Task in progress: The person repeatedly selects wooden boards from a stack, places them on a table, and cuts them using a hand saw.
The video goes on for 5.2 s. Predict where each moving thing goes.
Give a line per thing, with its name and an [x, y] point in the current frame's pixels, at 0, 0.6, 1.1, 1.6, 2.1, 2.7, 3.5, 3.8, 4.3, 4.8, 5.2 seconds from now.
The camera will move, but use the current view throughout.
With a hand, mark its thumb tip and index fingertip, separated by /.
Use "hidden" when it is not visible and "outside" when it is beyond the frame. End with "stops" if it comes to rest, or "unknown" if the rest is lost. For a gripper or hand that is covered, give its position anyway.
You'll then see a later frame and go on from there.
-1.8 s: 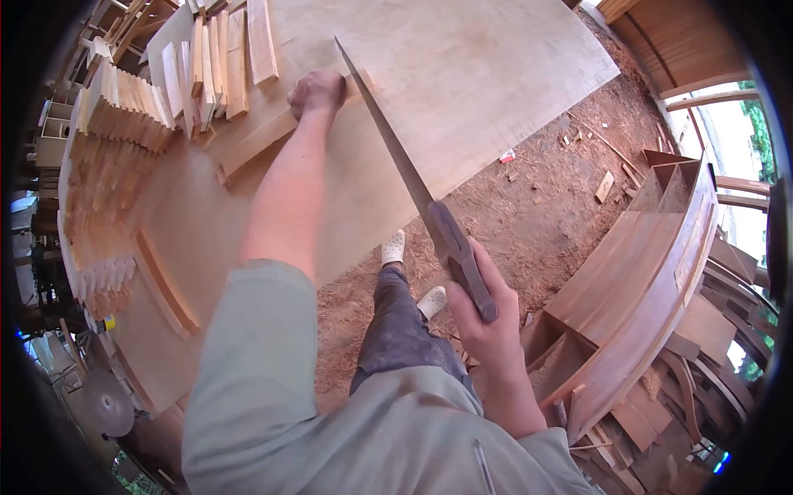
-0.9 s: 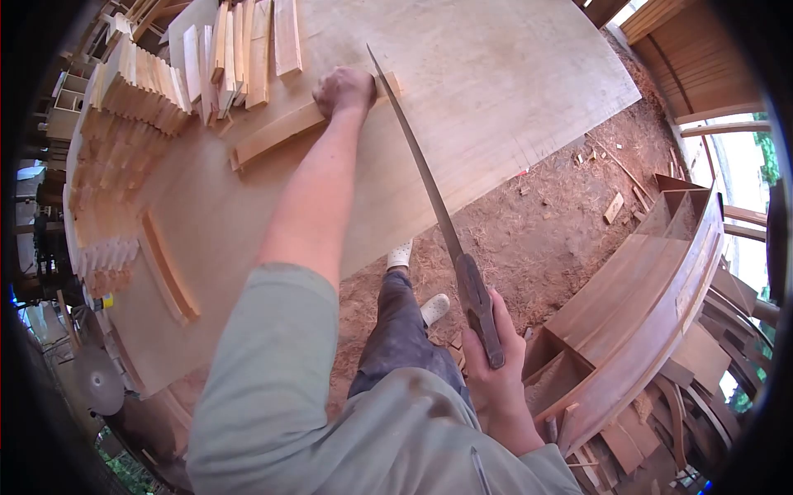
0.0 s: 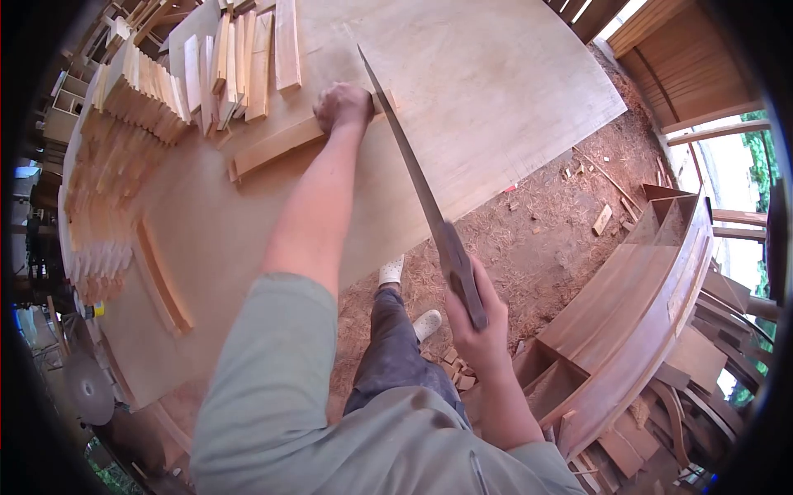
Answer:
hand saw: [429, 200] [439, 229] [424, 184] [467, 181] [492, 129] [455, 97] [455, 97] [468, 109] [476, 130] [430, 174] [399, 236]
curved wooden board: [307, 131] [309, 132] [304, 136] [258, 232] [138, 266] [148, 276] [150, 284] stops
pinkish curved wooden board: [287, 42] [287, 42] [287, 42] [287, 42] [287, 42] [287, 42] [289, 42] [302, 118] [275, 203] [291, 193] [285, 194]
left hand: [347, 89]/[343, 93] [350, 91]/[345, 95] [351, 93]/[348, 98] [298, 221]/[285, 216] [136, 251]/[139, 266] [152, 272]/[149, 281] [296, 70]/[288, 78] [317, 173]/[307, 161] [281, 199]/[278, 196] [326, 140]/[324, 153] [341, 141]/[326, 154]
right hand: [453, 297]/[470, 257] [465, 342]/[481, 306] [452, 282]/[466, 248] [513, 286]/[513, 268] [515, 209]/[509, 208] [459, 193]/[478, 174] [368, 114]/[382, 117] [477, 183]/[487, 194] [486, 218]/[488, 221] [454, 294]/[469, 255] [432, 339]/[450, 298]

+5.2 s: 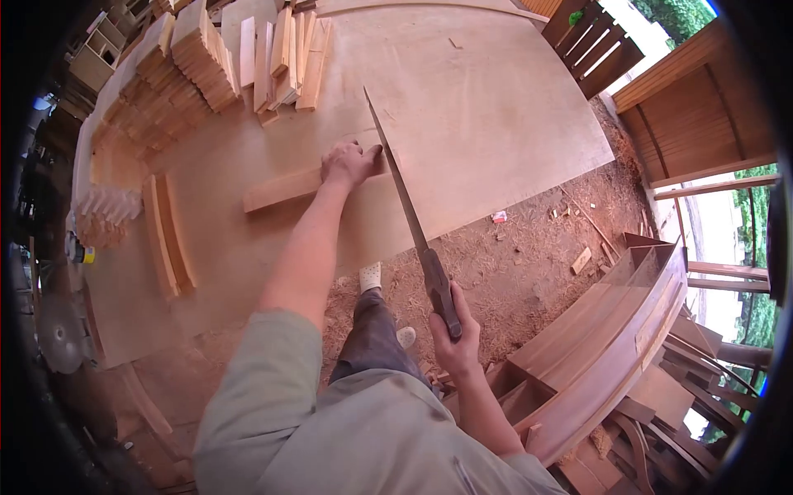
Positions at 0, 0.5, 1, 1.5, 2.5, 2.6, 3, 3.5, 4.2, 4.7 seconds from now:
hand saw: [416, 229] [424, 267] [417, 244] [414, 232] [417, 233] [399, 184] [421, 249] [425, 277] [448, 267] [457, 266]
pinkish curved wooden board: [316, 181] [316, 178] [318, 178] [318, 177] [319, 178] [318, 176] [319, 177] [319, 176] [333, 175] [307, 168]
left hand: [376, 146]/[358, 155] [380, 143]/[355, 150] [378, 143]/[355, 152] [378, 146]/[356, 152] [362, 145]/[356, 150] [361, 144]/[356, 148] [362, 148]/[356, 153] [361, 144]/[356, 149] [339, 180]/[322, 171] [317, 133]/[306, 144]
right hand: [431, 319]/[450, 286] [435, 351]/[456, 321] [430, 322]/[449, 291] [429, 308]/[448, 279] [431, 313]/[446, 285] [416, 269]/[432, 240] [435, 335]/[451, 307] [444, 368]/[458, 340] [462, 352]/[479, 327] [466, 360]/[483, 333]

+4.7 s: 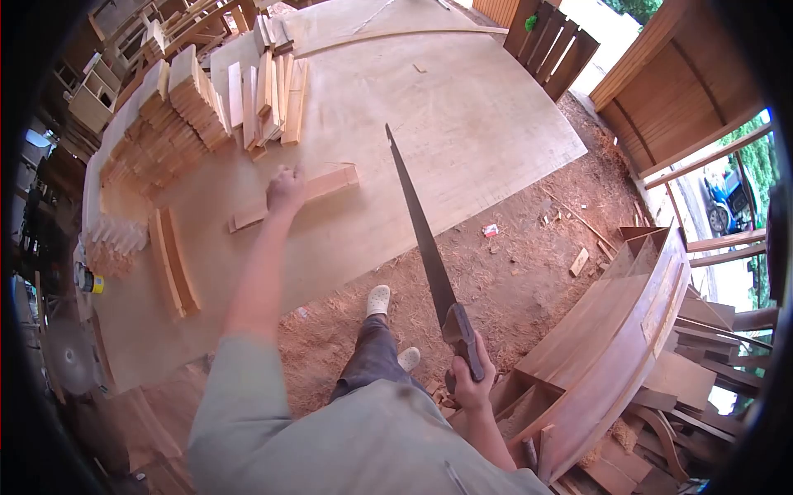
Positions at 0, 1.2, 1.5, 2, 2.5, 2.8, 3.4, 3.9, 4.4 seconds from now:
hand saw: [436, 270] [393, 261] [384, 234] [381, 224] [381, 220] [395, 256] [382, 223] [391, 242] [400, 274]
left hand: [301, 163]/[293, 175] [357, 162]/[346, 170] [357, 163]/[346, 170] [356, 162]/[344, 172] [346, 161]/[341, 169] [346, 168]/[346, 173] [348, 165]/[346, 173] [347, 164]/[346, 170] [346, 163]/[338, 170]
right hand: [456, 359]/[470, 331] [407, 339]/[425, 309] [397, 307]/[415, 279] [396, 289]/[412, 262] [394, 284]/[409, 256] [412, 334]/[428, 305] [398, 292]/[412, 265] [407, 312]/[421, 284] [419, 364]/[435, 335]

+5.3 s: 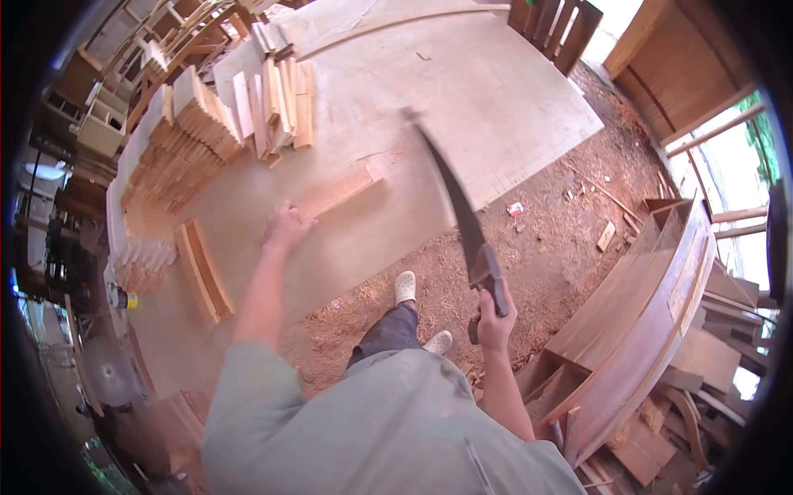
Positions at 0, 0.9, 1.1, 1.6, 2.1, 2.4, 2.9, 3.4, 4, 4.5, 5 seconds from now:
hand saw: [468, 229] [478, 171] [475, 175] [475, 182] [438, 199] [494, 187] [430, 212] [422, 234] [426, 261] [418, 242] [408, 219]
pinkish curved wooden board: [327, 198] [200, 261] [203, 259] [203, 271] stops
orange curved wooden board: [270, 89] [270, 89] [270, 89] [270, 89] [269, 90] [333, 172] [336, 186] stops
left hand: [316, 219]/[298, 213] [212, 265]/[204, 274] [213, 276]/[203, 284] [245, 138]/[247, 152] [277, 119]/[277, 128] [289, 217]/[290, 209] [376, 150]/[369, 164] [379, 160]/[369, 172] [380, 153]/[363, 164] stops
right hand: [474, 298]/[485, 276] [505, 241]/[510, 229] [498, 243]/[505, 226] [490, 253]/[498, 233] [469, 266]/[477, 246] [494, 271]/[505, 255] [458, 295]/[470, 266] [441, 304]/[455, 274] [443, 338]/[460, 308] [434, 310]/[450, 280] [424, 285]/[439, 258]

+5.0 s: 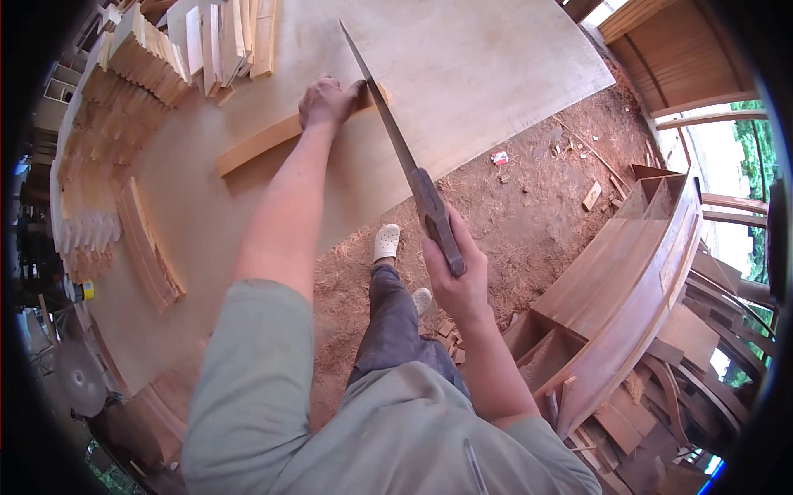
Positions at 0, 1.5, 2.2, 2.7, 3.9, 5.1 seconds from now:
hand saw: [405, 158] [415, 174] [408, 151] [488, 277] [414, 203] [398, 148]
orange curved wooden board: [297, 125] [295, 122] [294, 123] [265, 168] [291, 119] [290, 119]
left hand: [363, 81]/[337, 92] [339, 81]/[331, 88] [341, 80]/[332, 89] [246, 115]/[234, 133] [351, 73]/[323, 83] [350, 75]/[323, 85]
right hand: [428, 248]/[447, 211] [441, 259]/[455, 222] [428, 232]/[444, 196] [508, 375]/[519, 352] [441, 305]/[462, 263] [426, 239]/[442, 202]

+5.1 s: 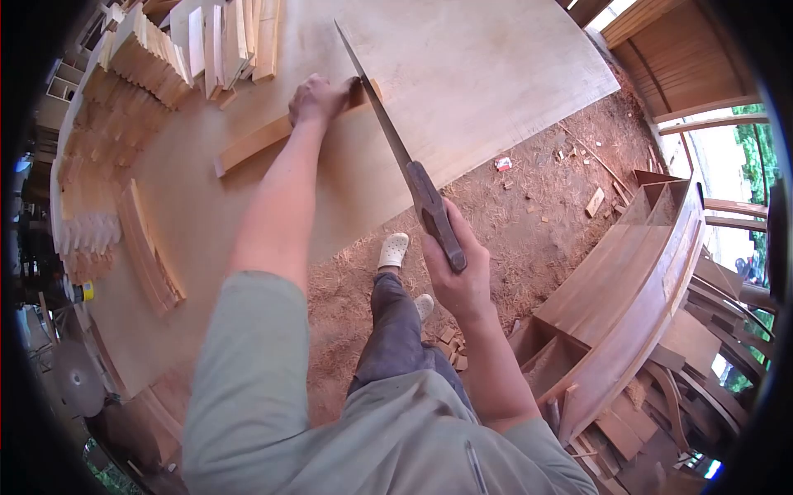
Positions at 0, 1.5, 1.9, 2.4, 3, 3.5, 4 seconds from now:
hand saw: [403, 155] [394, 137] [398, 153] [440, 158] [465, 76] [491, 67] hidden
orange curved wooden board: [292, 124] [292, 122] [289, 124] [293, 136] [182, 177] [122, 247] [128, 231]
left hand: [354, 80]/[327, 89] [333, 80]/[327, 89] [333, 84]/[326, 97] [301, 144]/[283, 130] [199, 197]/[199, 214] [138, 259]/[139, 272] [132, 202]/[129, 215]
right hand: [431, 248]/[447, 211] [420, 221]/[434, 185] [430, 238]/[437, 206] [486, 258]/[499, 223] [501, 145]/[499, 137] [513, 116]/[493, 122] unknown

